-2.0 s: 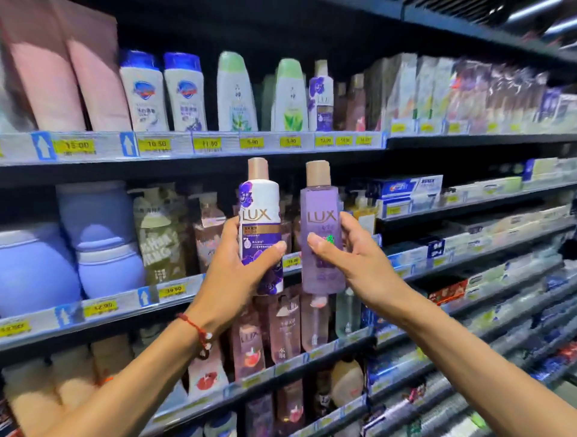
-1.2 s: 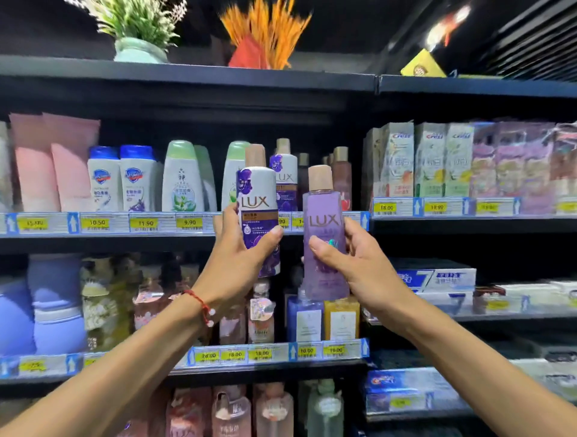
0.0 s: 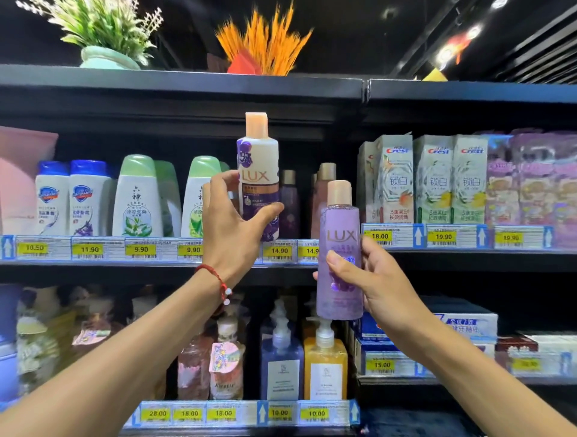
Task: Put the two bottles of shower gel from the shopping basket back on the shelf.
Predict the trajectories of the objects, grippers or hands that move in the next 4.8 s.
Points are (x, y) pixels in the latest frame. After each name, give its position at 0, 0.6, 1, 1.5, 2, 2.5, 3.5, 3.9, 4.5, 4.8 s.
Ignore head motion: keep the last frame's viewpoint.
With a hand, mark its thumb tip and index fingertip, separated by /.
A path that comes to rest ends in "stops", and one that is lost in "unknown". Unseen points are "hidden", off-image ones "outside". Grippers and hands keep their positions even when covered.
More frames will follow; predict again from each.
white and purple LUX bottle: (259, 178) (265, 185) (265, 197) (254, 197) (249, 197) stops
translucent purple LUX bottle: (340, 252) (329, 250) (334, 252) (334, 256) (331, 261) (304, 237) (290, 195) (291, 200) stops
left hand: (278, 204)/(244, 177) (282, 207)/(253, 184) (280, 220)/(247, 195) (270, 217)/(241, 204) (256, 229)/(247, 209) (251, 276)/(241, 237) (246, 286)/(246, 235) (244, 285)/(245, 235) stops
right hand: (333, 259)/(328, 243) (324, 257)/(319, 241) (329, 259)/(323, 242) (329, 263)/(320, 247) (327, 268)/(316, 249) (292, 236)/(294, 227) (277, 212)/(293, 197) (279, 219)/(305, 198) (281, 222)/(312, 209) (279, 221)/(309, 210)

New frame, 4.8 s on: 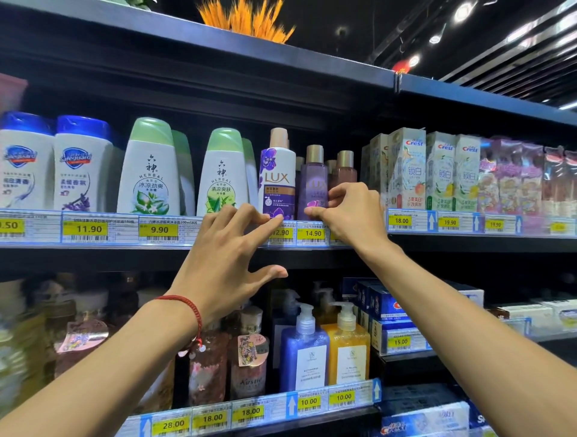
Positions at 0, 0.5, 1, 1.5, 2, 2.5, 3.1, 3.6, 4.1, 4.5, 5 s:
left hand: (283, 269)/(274, 215) (268, 288)/(279, 226) outside unknown
right hand: (301, 205)/(327, 196) (323, 248)/(325, 213) outside/(324, 431) unknown

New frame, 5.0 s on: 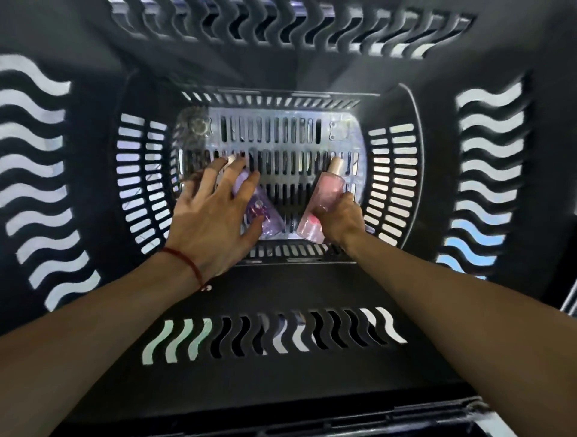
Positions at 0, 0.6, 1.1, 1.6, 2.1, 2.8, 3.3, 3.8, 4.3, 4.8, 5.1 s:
translucent purple LUX bottle: (259, 204) (253, 199) (248, 198) (260, 220) hidden hidden hidden hidden hidden hidden hidden
translucent pink LUX bottle: (322, 202) (328, 177) (329, 186) (395, 212) hidden hidden hidden hidden hidden hidden hidden
left hand: (259, 216)/(246, 173) (260, 203)/(233, 194) (268, 205)/(246, 203) (293, 256)/(270, 234) unknown
right hand: (314, 205)/(338, 203) (315, 186)/(337, 175) (320, 200)/(334, 181) (379, 240)/(407, 212) unknown

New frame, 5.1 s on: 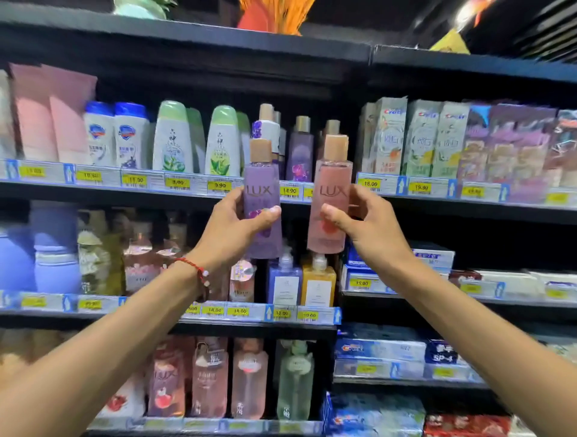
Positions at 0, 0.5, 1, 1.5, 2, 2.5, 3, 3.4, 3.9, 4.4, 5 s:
translucent purple LUX bottle: (262, 200) (288, 164) (286, 159) (277, 169) (274, 169) (275, 167) (292, 127) (302, 132) (306, 138) (306, 149) (304, 148)
translucent pink LUX bottle: (330, 196) (350, 132) (341, 144) (330, 151) stops
left hand: (277, 211)/(269, 197) (303, 171)/(297, 157) (300, 166)/(294, 156) (289, 174)/(281, 163) (286, 174)/(278, 163) (286, 172)/(279, 158) (302, 135)/(295, 122) (313, 139)/(300, 124) (323, 149)/(303, 137) (325, 162)/(300, 153) (317, 170)/(297, 163)
right hand: (325, 207)/(327, 193) (342, 149)/(351, 134) (334, 155)/(343, 143) (322, 166)/(340, 150) (327, 170)/(341, 156) (333, 169)/(344, 150) (321, 213)/(327, 183) (328, 219)/(333, 180) stops

